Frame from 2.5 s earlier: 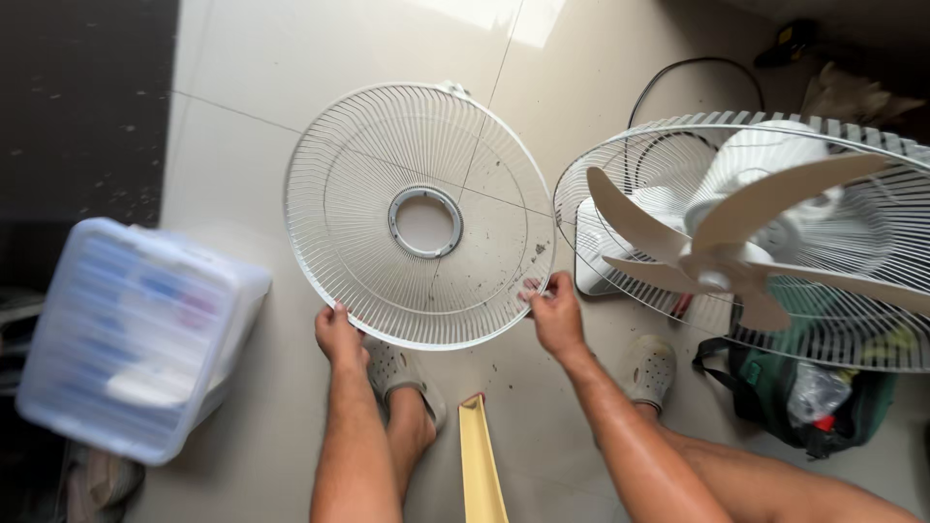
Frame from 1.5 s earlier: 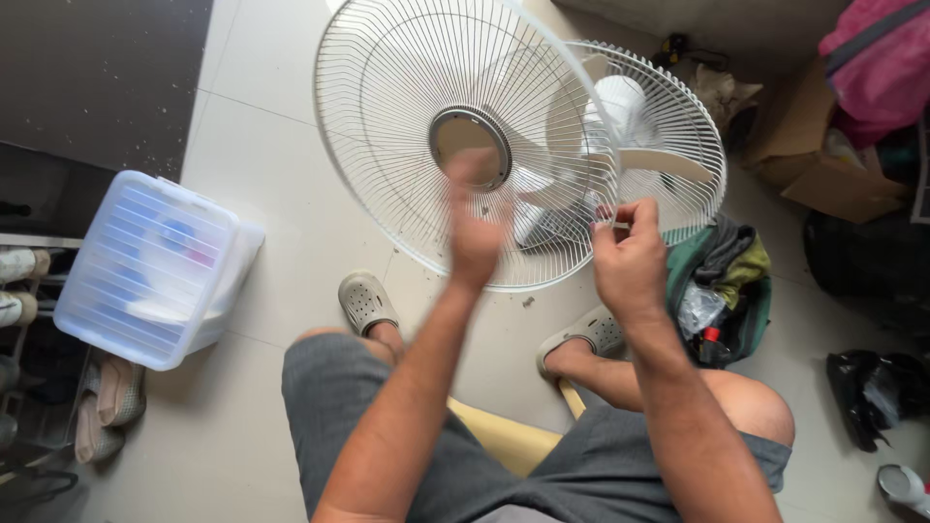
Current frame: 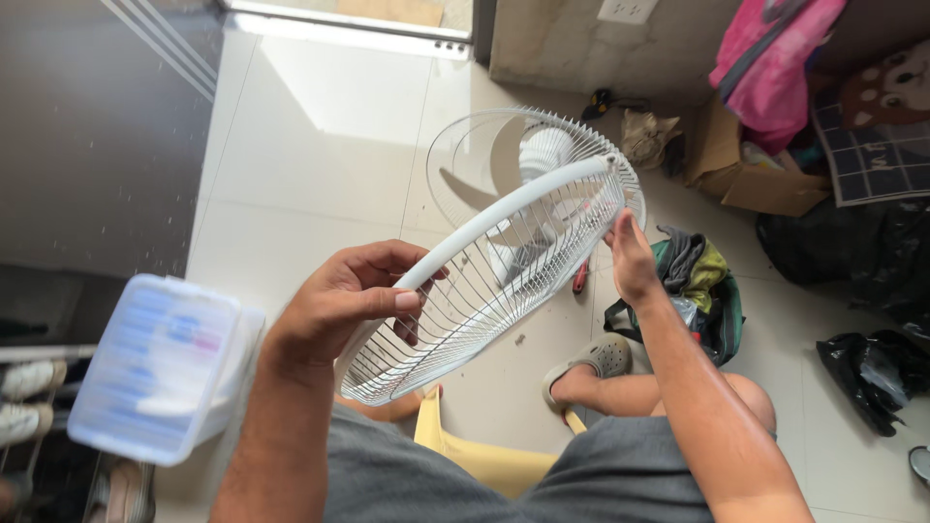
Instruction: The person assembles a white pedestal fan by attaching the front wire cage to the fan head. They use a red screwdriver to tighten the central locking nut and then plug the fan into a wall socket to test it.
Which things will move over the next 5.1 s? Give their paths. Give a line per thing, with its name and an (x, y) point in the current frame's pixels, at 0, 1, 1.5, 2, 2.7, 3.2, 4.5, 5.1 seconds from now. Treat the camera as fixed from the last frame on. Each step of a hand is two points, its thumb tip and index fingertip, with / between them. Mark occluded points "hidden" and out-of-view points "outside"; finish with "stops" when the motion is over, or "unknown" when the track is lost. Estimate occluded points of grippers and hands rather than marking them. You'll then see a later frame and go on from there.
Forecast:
white front wire fan cage: (487, 283) (515, 207) (521, 194) (527, 193) (531, 194) (528, 185) (528, 195) (525, 202)
white pedestal fan: (538, 186) (538, 186) (538, 168) (544, 170) (543, 170) (540, 167) (540, 181) (535, 185)
left hand: (411, 298)/(436, 275) (404, 143)/(410, 141) (415, 140)/(422, 139) (425, 148)/(432, 149) (425, 162)/(428, 161) (419, 227)/(444, 231) (431, 238)/(443, 239) (425, 235)/(439, 230)
right hand: (630, 213)/(597, 198) (653, 198)/(639, 213) (637, 177)/(643, 187) (637, 167)/(654, 172) (641, 166)/(648, 171) (636, 162)/(644, 167) (635, 158)/(638, 162) (656, 209)/(640, 208)

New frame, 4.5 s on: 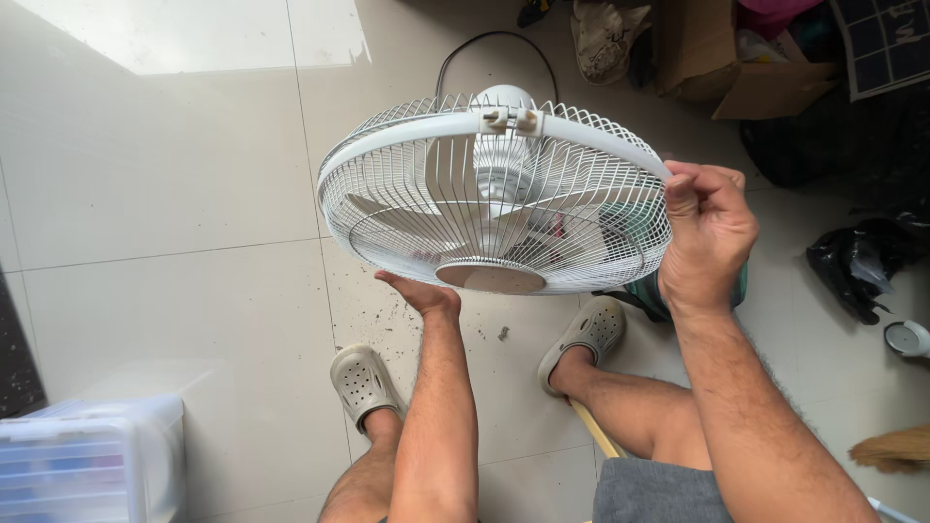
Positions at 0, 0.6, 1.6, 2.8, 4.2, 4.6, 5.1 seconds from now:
white pedestal fan: (501, 174) (494, 173) (499, 171) (500, 172) (518, 173) stops
left hand: (374, 282)/(389, 259) (365, 283)/(380, 253) (367, 284)/(383, 254) (376, 253)/(394, 232) (359, 253)/(382, 230) (365, 257)/(389, 234) (367, 259)/(388, 246)
right hand: (672, 186)/(669, 177) (686, 214)/(657, 206) (595, 287)/(589, 280) (587, 237)/(643, 150) (627, 218)/(662, 145) (591, 194)/(647, 119) (409, 145)/(434, 98)

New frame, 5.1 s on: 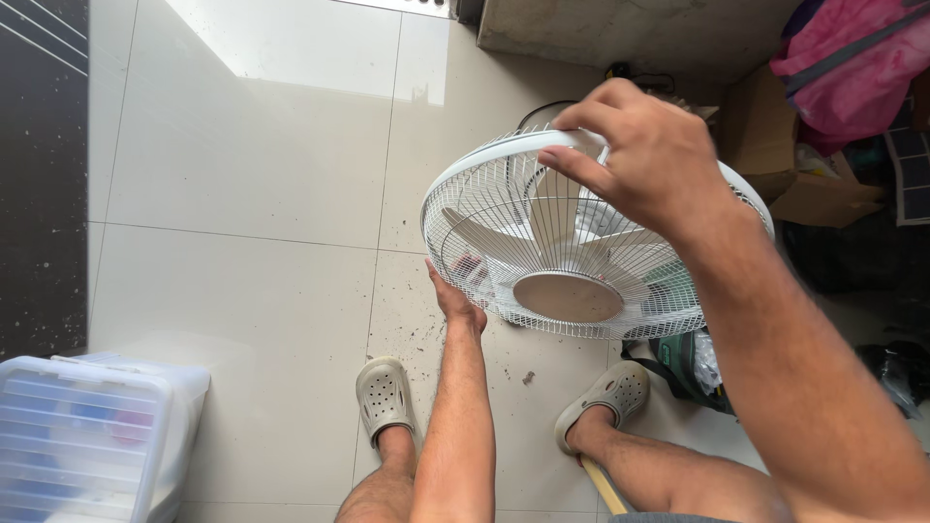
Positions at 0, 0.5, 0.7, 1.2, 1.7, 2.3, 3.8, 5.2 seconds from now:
white front wire fan cage: (581, 247) (579, 250) (581, 250) (590, 260) (565, 258) (560, 258) (524, 295) (567, 259)
white pedestal fan: (593, 214) (593, 222) (592, 224) (589, 223) (572, 219) (565, 221) (537, 234) (573, 210)
red screwdriver: (616, 272) (616, 272) (616, 272) (616, 272) (616, 272) (616, 272) (634, 294) (853, 194)
left hand: (428, 266)/(443, 261) (428, 270)/(447, 258) (428, 268)/(448, 257) (426, 267)/(451, 250) (423, 263)/(436, 242) (415, 269)/(431, 248) (430, 297)/(459, 282) (437, 293)/(447, 282)
right hand: (541, 161)/(566, 129) (526, 149)/(551, 138) (521, 153)/(534, 138) (829, 197)/(789, 193) (713, 316)/(714, 293) (608, 330)/(600, 307) (608, 296)/(608, 275) (882, 234)/(890, 201)

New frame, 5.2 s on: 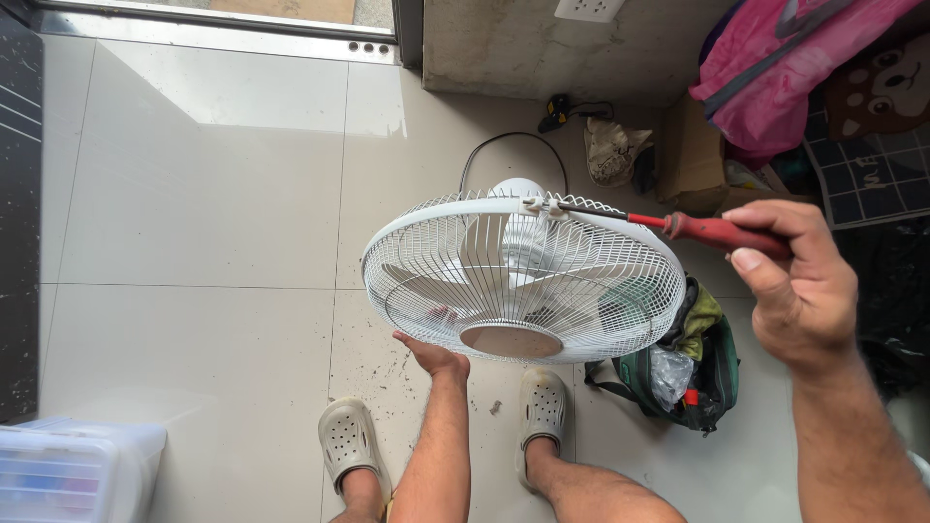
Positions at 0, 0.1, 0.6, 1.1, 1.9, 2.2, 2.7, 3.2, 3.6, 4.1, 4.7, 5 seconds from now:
white front wire fan cage: (520, 291) (519, 291) (520, 293) (521, 291) (521, 289) (520, 290) (521, 287) (525, 283) (524, 278) (526, 282) (523, 279) (524, 272)
red screwdriver: (680, 227) (674, 224) (662, 220) (661, 220) (658, 209) (661, 211) (651, 215) (646, 215) (638, 207) (643, 208) (633, 205) (630, 198)
left hand: (396, 336)/(408, 324) (395, 336)/(408, 318) (404, 332)/(416, 308) (407, 335)/(419, 312) (410, 336)/(423, 312) (411, 335)/(423, 310) stops
right hand: (740, 253)/(743, 224) (743, 250)/(739, 220) (739, 232)/(741, 197) (757, 214)/(727, 195) (760, 194)/(731, 176) (766, 190)/(732, 183) (742, 216)/(724, 186) (756, 212)/(721, 206) (741, 231)/(723, 192) (748, 201)/(720, 199) (729, 221)/(716, 190) (725, 219)/(712, 187)

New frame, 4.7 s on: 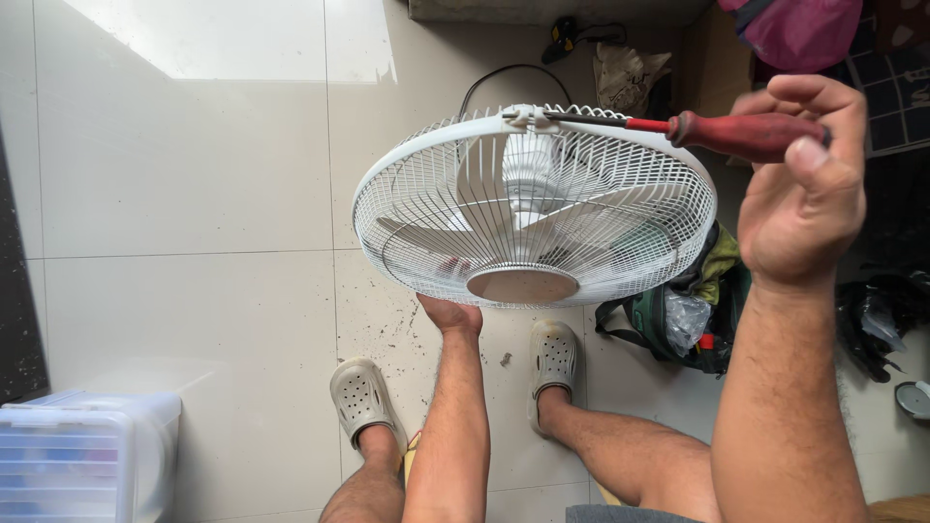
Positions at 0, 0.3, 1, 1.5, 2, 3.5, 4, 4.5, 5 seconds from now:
white front wire fan cage: (530, 224) (531, 216) (531, 241) (533, 236) (533, 238) (532, 241) (529, 245) (523, 253) (500, 311)
white pedestal fan: (527, 174) (528, 166) (529, 194) (530, 190) (531, 191) (528, 192) (526, 196) (522, 207) (503, 232)
red screwdriver: (683, 129) (680, 121) (696, 136) (693, 133) (690, 143) (690, 144) (709, 142) hidden hidden
left hand: (414, 278)/(429, 256) (414, 279)/(429, 256) (412, 281)/(427, 257) (413, 278)/(430, 255) (413, 279)/(427, 255) (412, 281)/(426, 258) (408, 281)/(425, 256) (409, 274)/(433, 254) (437, 285)/(444, 278)
right hand: (796, 147)/(779, 109) (790, 144)/(773, 106) (807, 140)/(803, 122) (822, 115)/(783, 122) (814, 116)/(784, 125) (805, 130)/(785, 116) (834, 115)/(793, 136) (610, 327)/(608, 309) (576, 315)/(578, 290)

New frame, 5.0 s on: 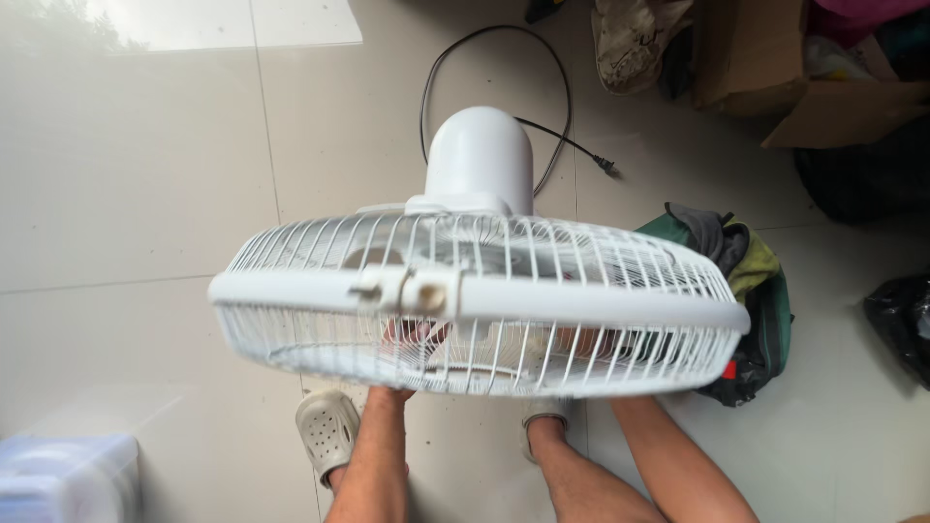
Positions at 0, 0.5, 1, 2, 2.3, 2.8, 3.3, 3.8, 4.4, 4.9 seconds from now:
white front wire fan cage: (477, 334) (500, 311) (502, 205) (545, 206) (517, 234) (506, 267) (474, 291) (497, 299) (488, 309) (471, 279)
white pedestal fan: (478, 240) (493, 228) (477, 169) (527, 176) (499, 202) (487, 212) (466, 233) (481, 240) (474, 249) (454, 228)
left hand: (396, 316)/(408, 302) (425, 335)/(425, 321) (440, 349)/(437, 324) (451, 349)/(435, 304) (407, 346)/(415, 310) (341, 358)/(398, 311) (292, 350)/(326, 297) (251, 309)/(264, 291) (228, 324)/(272, 293) (180, 343)/(232, 271)
right hand: (568, 330)/(571, 300) (543, 349)/(543, 322) (534, 338)/(535, 301) (532, 331)/(529, 313) (518, 341)/(513, 315) (532, 340)/(522, 312) (637, 351)/(609, 298) (645, 350)/(625, 301) (630, 402)/(582, 293) (616, 390)/(591, 291)

